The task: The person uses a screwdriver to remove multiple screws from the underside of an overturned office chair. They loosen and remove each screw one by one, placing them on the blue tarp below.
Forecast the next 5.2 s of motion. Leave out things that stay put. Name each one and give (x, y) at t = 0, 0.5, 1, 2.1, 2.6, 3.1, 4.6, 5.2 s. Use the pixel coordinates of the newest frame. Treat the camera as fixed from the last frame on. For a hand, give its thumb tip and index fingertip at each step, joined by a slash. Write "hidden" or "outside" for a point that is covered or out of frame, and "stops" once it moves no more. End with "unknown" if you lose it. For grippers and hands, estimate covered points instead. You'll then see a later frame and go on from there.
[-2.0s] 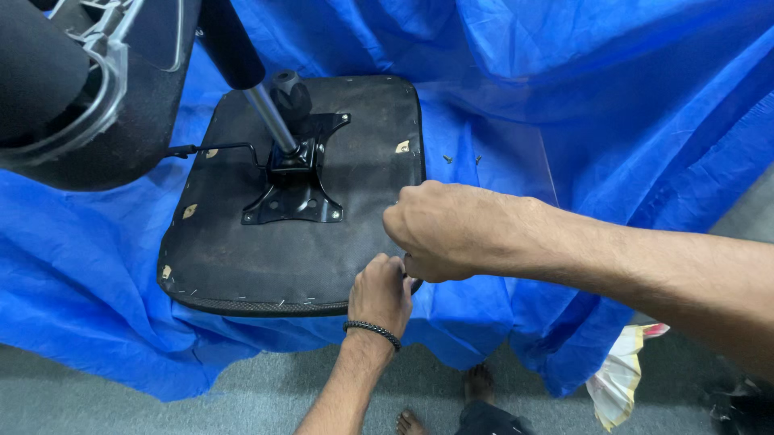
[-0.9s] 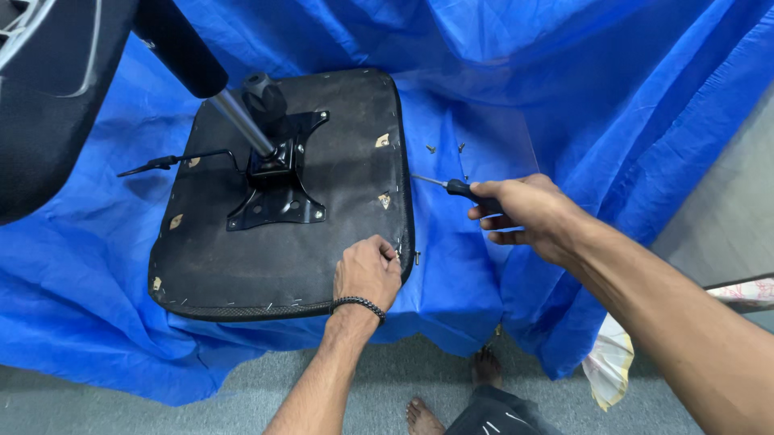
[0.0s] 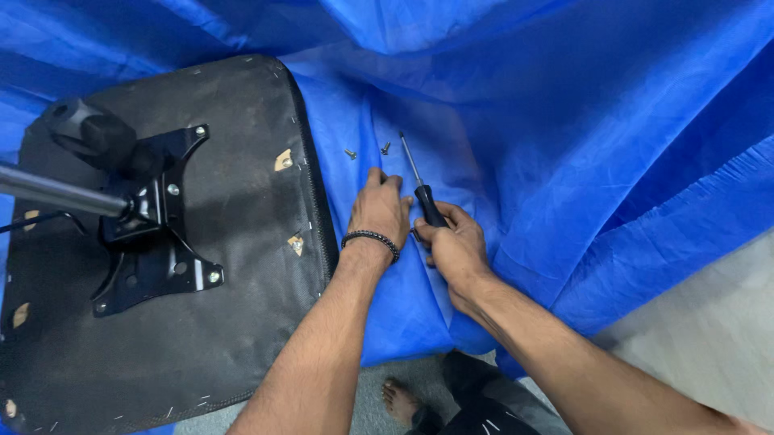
black-handled screwdriver: (424, 197) (414, 202) (376, 246) (246, 360) (203, 349) (134, 363) (52, 327) outside
small metal screw: (399, 198) (397, 194) (343, 233) (128, 398) (62, 367) (43, 315) (58, 302) hidden
left hand: (406, 202)/(398, 187) (398, 196)/(396, 185) (359, 221)/(351, 208) (178, 348)/(168, 333) (127, 325)/(116, 310) (105, 284)/(98, 273) (132, 279)/(124, 267) (151, 275)/(146, 261)
right hand: (417, 222)/(421, 210) (410, 233)/(413, 218) (374, 277)/(373, 262) (262, 387)/(269, 384) (211, 375)/(223, 373) (140, 400)/(164, 387) (64, 364)/(85, 306) outside

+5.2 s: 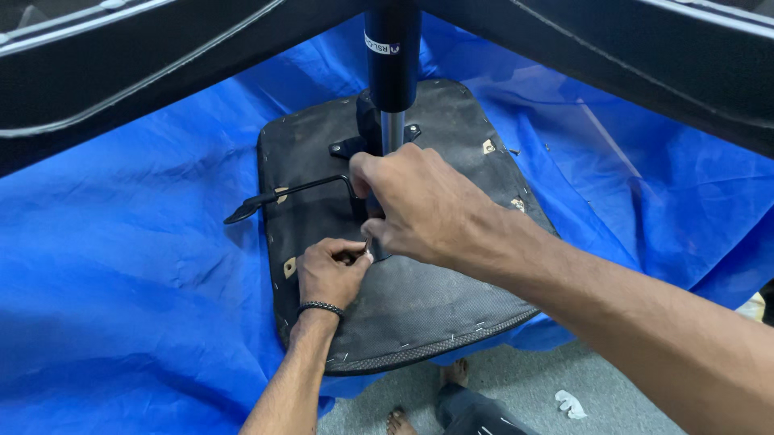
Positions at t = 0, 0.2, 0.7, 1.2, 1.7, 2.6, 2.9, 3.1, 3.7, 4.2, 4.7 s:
black-handled screwdriver: (373, 213) (360, 212) (356, 225) (368, 229) (354, 203) (354, 206) (353, 203) (346, 207) (346, 208) (372, 209) (372, 212)
left hand: (369, 256)/(363, 244) (367, 257)/(363, 244) (370, 255)/(363, 244) (377, 245)/(363, 240) (372, 246)/(364, 242) (372, 234)/(363, 236) (373, 236)/(363, 241) (364, 238)/(362, 242) (366, 238)/(366, 238) (384, 239)/(377, 230) (380, 242)/(374, 235)
right hand: (370, 226)/(370, 191) (373, 228)/(358, 201) (355, 192)/(350, 154) (320, 201)/(359, 169) (358, 216)/(330, 183) (346, 217)/(337, 173) (338, 216)/(352, 174) (358, 222)/(331, 190) (340, 224)/(319, 187) (355, 208)/(391, 180) (365, 209)/(371, 174)

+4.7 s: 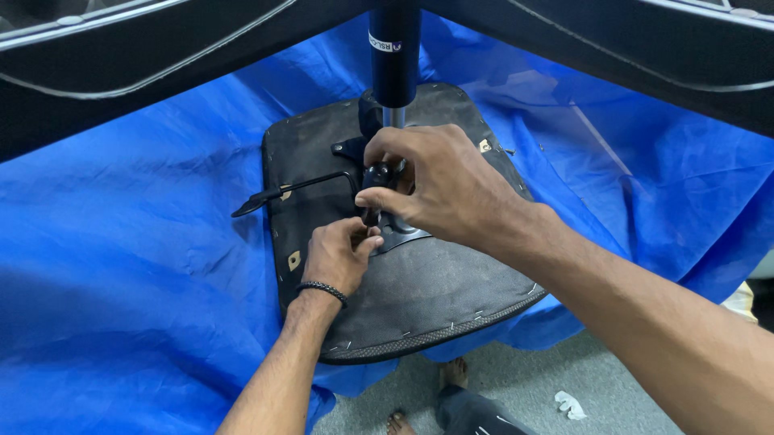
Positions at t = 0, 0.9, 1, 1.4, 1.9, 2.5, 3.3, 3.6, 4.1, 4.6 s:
left hand: (379, 236)/(374, 230) (376, 233)/(371, 232) (374, 232)/(369, 229) (382, 231)/(369, 233) (375, 235)/(374, 230) (370, 237)/(370, 238) (383, 239)/(373, 234) (374, 231)/(379, 220) (351, 244)/(372, 216) (371, 228)/(377, 218)
right hand: (367, 198)/(373, 166) (377, 192)/(397, 167) (371, 197)/(368, 147) (370, 201)/(385, 173) (375, 199)/(375, 168) (385, 197)/(359, 171) (377, 204)/(391, 174) (379, 195)/(362, 160) (370, 195)/(401, 175) (383, 187)/(360, 136)

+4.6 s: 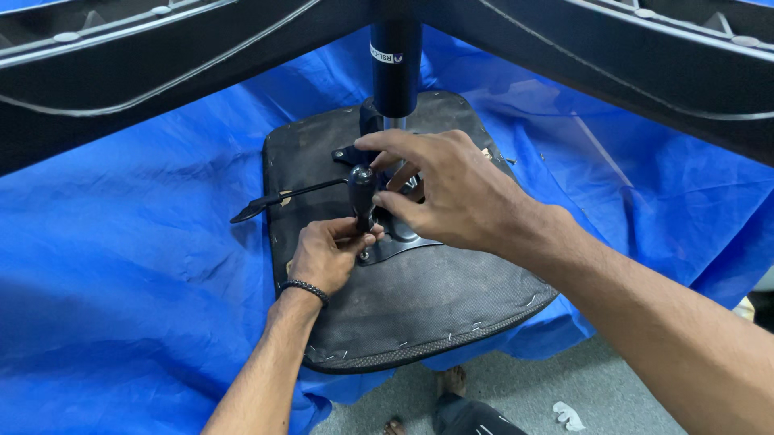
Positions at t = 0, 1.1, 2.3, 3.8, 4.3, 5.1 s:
left hand: (373, 236)/(379, 225) (393, 236)/(377, 218) (387, 225)/(371, 214) (388, 228)/(368, 200) (386, 224)/(372, 201) (384, 234)/(369, 207)
right hand: (385, 197)/(363, 146) (365, 206)/(388, 181) (368, 206)/(365, 164) (363, 198)/(383, 174) (381, 196)/(365, 164) (375, 192)/(389, 161)

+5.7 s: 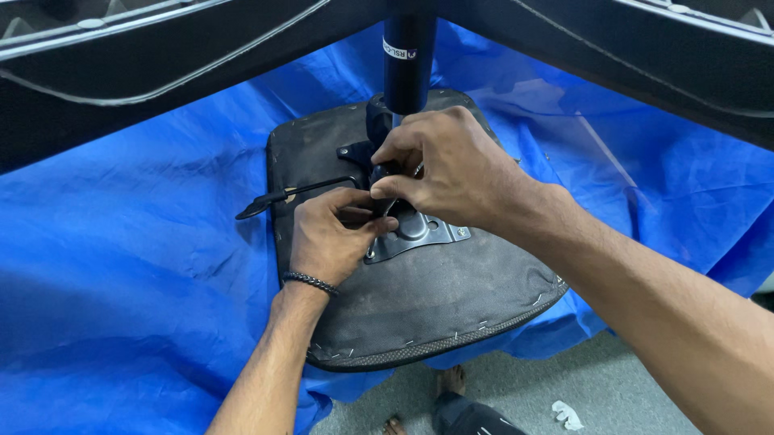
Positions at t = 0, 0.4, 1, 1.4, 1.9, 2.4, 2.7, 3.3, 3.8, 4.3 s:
black-handled screwdriver: (379, 203) (379, 205) (381, 203) (379, 200) (381, 199) (381, 202) (388, 206) (390, 226) (389, 222) (388, 229)
left hand: (394, 223)/(381, 202) (395, 225)/(381, 209) (394, 227)/(389, 206) (386, 225)/(381, 203) (396, 226)/(380, 206) (396, 227)/(383, 211) (395, 230)/(395, 203) (398, 255)/(386, 230) (382, 262)/(373, 256) (383, 263)/(374, 256)
right hand: (379, 189)/(381, 161) (368, 196)/(398, 175) (376, 201)/(389, 164) (381, 192)/(401, 171) (374, 184)/(402, 167) (391, 198)/(388, 164) (378, 202)/(416, 178) (401, 242)/(404, 219) (391, 239)/(402, 224) (405, 234)/(406, 222)

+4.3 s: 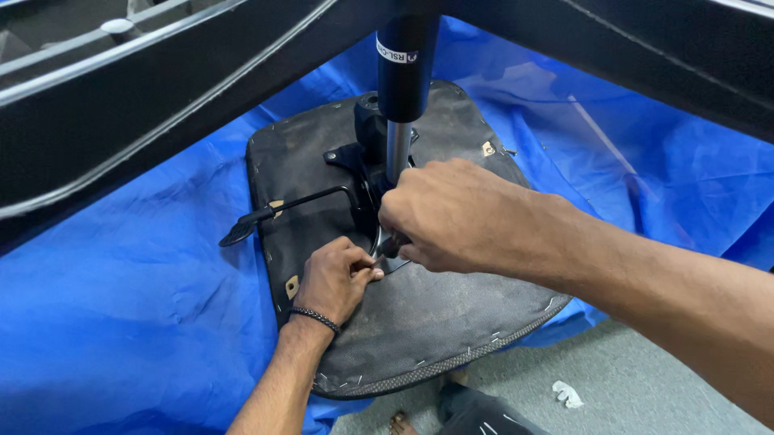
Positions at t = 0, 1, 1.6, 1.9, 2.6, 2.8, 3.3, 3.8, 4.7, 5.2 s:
black-handled screwdriver: (389, 244) (377, 253) (376, 259) (375, 260) (374, 262) (374, 263) (374, 260) (373, 258) hidden hidden
right hand: (409, 249)/(409, 236) (386, 233)/(391, 204) (390, 232)/(388, 223) (389, 245)/(385, 225) (398, 256)/(406, 232) (385, 239)/(380, 228) (378, 243)/(374, 230) (382, 252)/(394, 224) (369, 238)/(367, 223) (372, 242)/(378, 215)

